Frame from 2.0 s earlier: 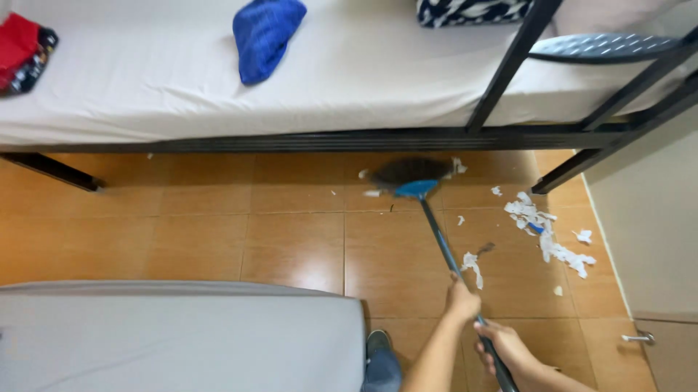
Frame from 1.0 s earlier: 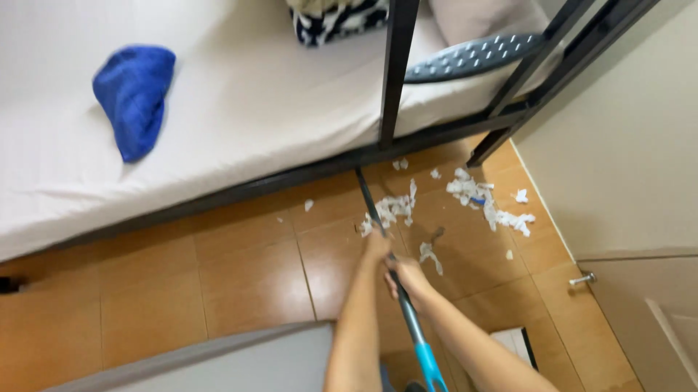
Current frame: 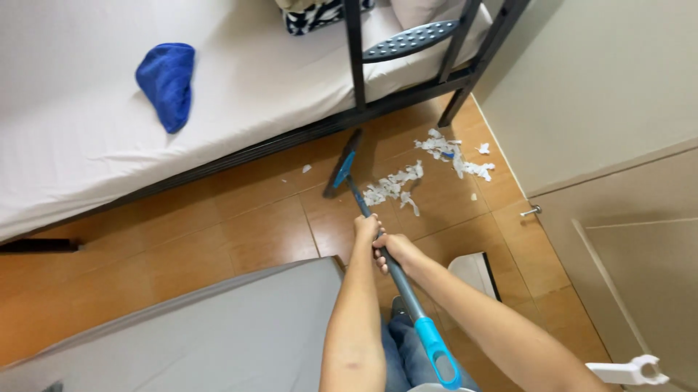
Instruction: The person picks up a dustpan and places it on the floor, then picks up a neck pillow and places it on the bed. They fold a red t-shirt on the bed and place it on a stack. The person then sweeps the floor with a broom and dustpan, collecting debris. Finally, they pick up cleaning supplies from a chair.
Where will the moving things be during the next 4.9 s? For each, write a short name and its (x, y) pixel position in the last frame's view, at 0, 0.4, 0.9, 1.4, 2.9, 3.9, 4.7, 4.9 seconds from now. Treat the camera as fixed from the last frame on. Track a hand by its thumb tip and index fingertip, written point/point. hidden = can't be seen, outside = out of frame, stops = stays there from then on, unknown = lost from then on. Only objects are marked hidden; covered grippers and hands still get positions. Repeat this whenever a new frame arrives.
blue and gray broom: (365, 211) (347, 240) (410, 250) (291, 227) (399, 270) (467, 200) (505, 207) (490, 219)
pile of white paper scraps: (431, 169) (431, 169) (431, 166) (434, 174) (434, 174) (449, 175) (457, 190) (455, 183)
left hand: (375, 212)/(377, 216) (361, 243)/(365, 249) (428, 259)/(427, 258) (312, 233)/(305, 230) (422, 282)/(414, 277) (474, 219)/(471, 217) (506, 228)/(497, 209) (504, 238)/(495, 233)
right hand: (374, 242)/(377, 248) (364, 267)/(366, 270) (435, 295)/(441, 296) (310, 251)/(311, 251) (419, 302)/(419, 312) (478, 229)/(473, 236) (508, 236)/(501, 240) (493, 250)/(486, 256)

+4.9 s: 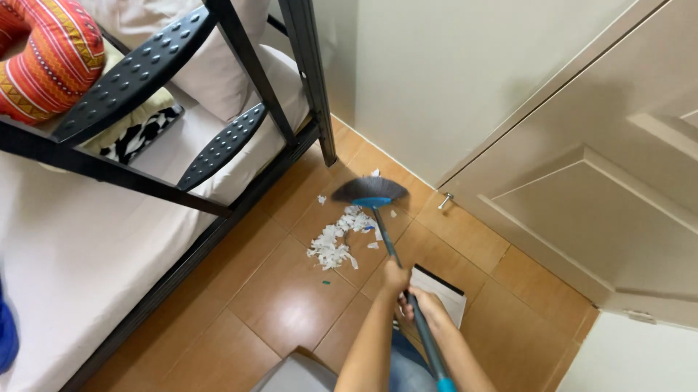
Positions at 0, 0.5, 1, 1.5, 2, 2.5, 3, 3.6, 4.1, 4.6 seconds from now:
blue and gray broom: (392, 253) (379, 281) (299, 283) (365, 259) (400, 265) (346, 299) (341, 310) (386, 294) (454, 272) (507, 271)
pile of white paper scraps: (344, 234) (337, 242) (330, 235) (342, 228) (356, 228) (366, 225) (366, 225) (366, 225) (378, 227) (396, 230)
left hand: (413, 262)/(405, 257) (399, 312)/(381, 292) (317, 280)/(314, 279) (388, 257)/(380, 255) (435, 272)/(414, 268) (361, 288)/(356, 279) (350, 294)/(351, 296) (391, 280)/(398, 284) (456, 260)/(463, 268) (435, 290)/(425, 275)
right hand: (408, 286)/(404, 298) (402, 333)/(396, 344) (316, 303)/(317, 311) (390, 275)/(393, 285) (446, 299)/(440, 291) (362, 310)/(371, 323) (348, 326)/(352, 332) (402, 302)/(407, 304) (479, 282)/(471, 282) (530, 276)/(511, 266)

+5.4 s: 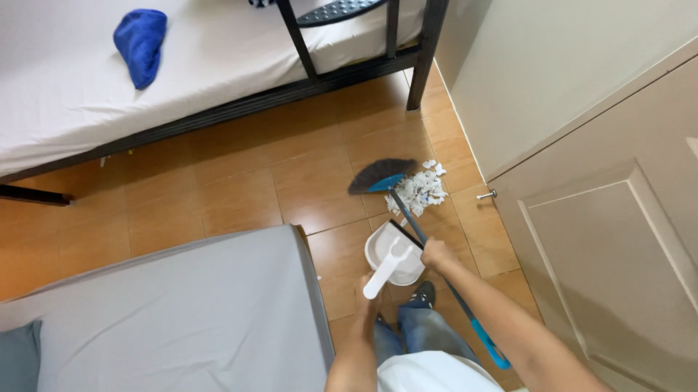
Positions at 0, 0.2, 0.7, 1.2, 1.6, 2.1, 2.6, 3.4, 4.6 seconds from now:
blue and gray broom: (423, 240) (418, 258) (438, 251) (471, 258) (446, 300) (494, 282) (465, 236) (475, 285) (446, 306)
white long-handled dustpan: (392, 257) (368, 248) (363, 232) (373, 230) (381, 237) (375, 232) (357, 236) stops
pile of white paper scraps: (420, 189) (420, 189) (420, 189) (408, 195) (390, 232) (387, 222) stops
left hand: (383, 279)/(383, 276) (360, 272)/(361, 268) (345, 252)/(342, 249) (353, 246)/(348, 240) (365, 237)/(359, 233) (353, 239)/(349, 236) (331, 239)/(328, 238) (332, 245)/(328, 242) (335, 247)/(330, 244)
right hand: (424, 250)/(430, 250) (422, 269)/(426, 268) (443, 268)/(445, 260) (473, 271)/(474, 279) (462, 325)/(463, 314) (526, 327)/(527, 317) (466, 243)/(464, 247) (521, 342)/(518, 326) (505, 376)/(501, 366)

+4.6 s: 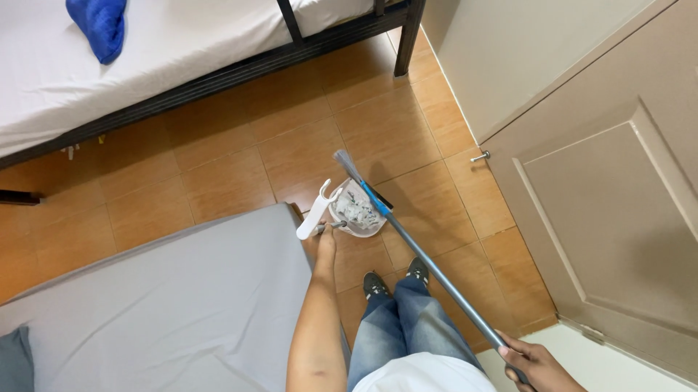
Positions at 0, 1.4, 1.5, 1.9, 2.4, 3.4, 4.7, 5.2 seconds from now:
blue and gray broom: (442, 281) (456, 287) (471, 272) (433, 271) (458, 266) (461, 289) (476, 328) (443, 311)
white long-handled dustpan: (351, 215) (352, 234) (351, 238) (347, 248) (351, 253) (355, 303) (394, 236) (401, 232)
pile of white paper scraps: (357, 208) (364, 240) (361, 247) (353, 264) (355, 275) (345, 328) (431, 251) (434, 255)
left hand: (328, 225)/(322, 222) (308, 253)/(307, 250) (309, 260)/(307, 257) (309, 269)/(307, 267) (323, 291)/(318, 292) (360, 360)/(356, 359) (370, 233)/(363, 230) (375, 224)/(375, 221)
right hand: (501, 347)/(497, 338) (503, 353)/(501, 336) (501, 321)/(503, 307) (438, 282)/(440, 279) (502, 307)/(497, 290) (522, 306)/(539, 323) (478, 366)/(489, 348) (435, 320)/(435, 322)

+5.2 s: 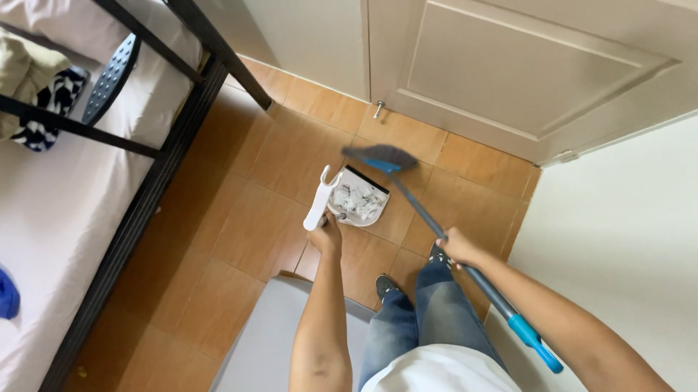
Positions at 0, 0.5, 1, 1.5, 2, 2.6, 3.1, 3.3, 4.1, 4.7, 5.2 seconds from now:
blue and gray broom: (436, 229) (478, 242) (528, 241) (446, 249) (502, 232) (453, 204) (526, 124) (568, 102) (604, 166) (613, 138) (599, 140)
white long-handled dustpan: (352, 203) (363, 203) (374, 205) (376, 203) (370, 200) (358, 186) (366, 154) (386, 146) (493, 160) (553, 141) (530, 159)
pile of white paper scraps: (357, 201) (369, 203) (380, 205) (382, 201) (376, 199) (365, 183) (373, 154) (394, 147) (489, 159) (554, 137) (530, 158)
left hand: (328, 215)/(326, 213) (335, 208)/(334, 208) (343, 207)/(343, 207) (344, 206)/(342, 206) (336, 206)/(335, 207) (317, 196)/(314, 195) (322, 148)/(316, 144) (348, 134)/(345, 132) (511, 133)/(511, 126) (584, 127)/(583, 122) (558, 133)/(559, 129)
right hand: (436, 240)/(439, 242) (500, 277)/(501, 261) (523, 246)/(522, 256) (442, 254)/(444, 265) (510, 251)/(507, 240) (466, 216)/(466, 222) (546, 124)/(529, 141) (597, 99)/(560, 114) (592, 161)/(589, 172) (593, 133)/(590, 150) (590, 135)/(592, 145)

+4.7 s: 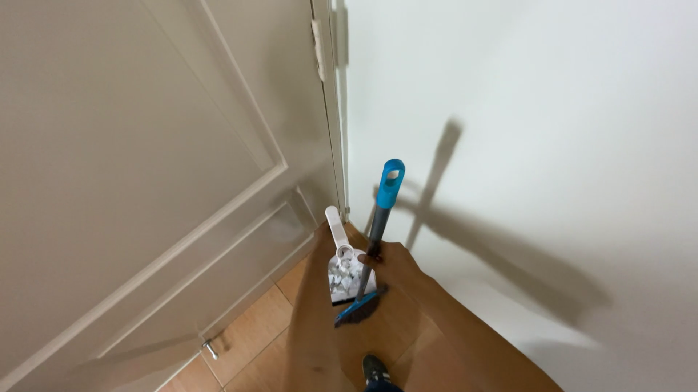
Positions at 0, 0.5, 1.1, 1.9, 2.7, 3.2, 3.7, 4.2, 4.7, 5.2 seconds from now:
blue and gray broom: (372, 250) (367, 235) (371, 222) (381, 235) hidden hidden hidden hidden hidden hidden
left hand: (349, 223)/(344, 218) (343, 229)/(340, 223) (349, 268)/(351, 267) (301, 376)/(304, 376) outside outside outside outside outside outside
right hand: (360, 258)/(373, 260) (358, 234)/(368, 232) (368, 209)/(371, 205) (297, 365)/(299, 366) outside outside outside outside outside unknown

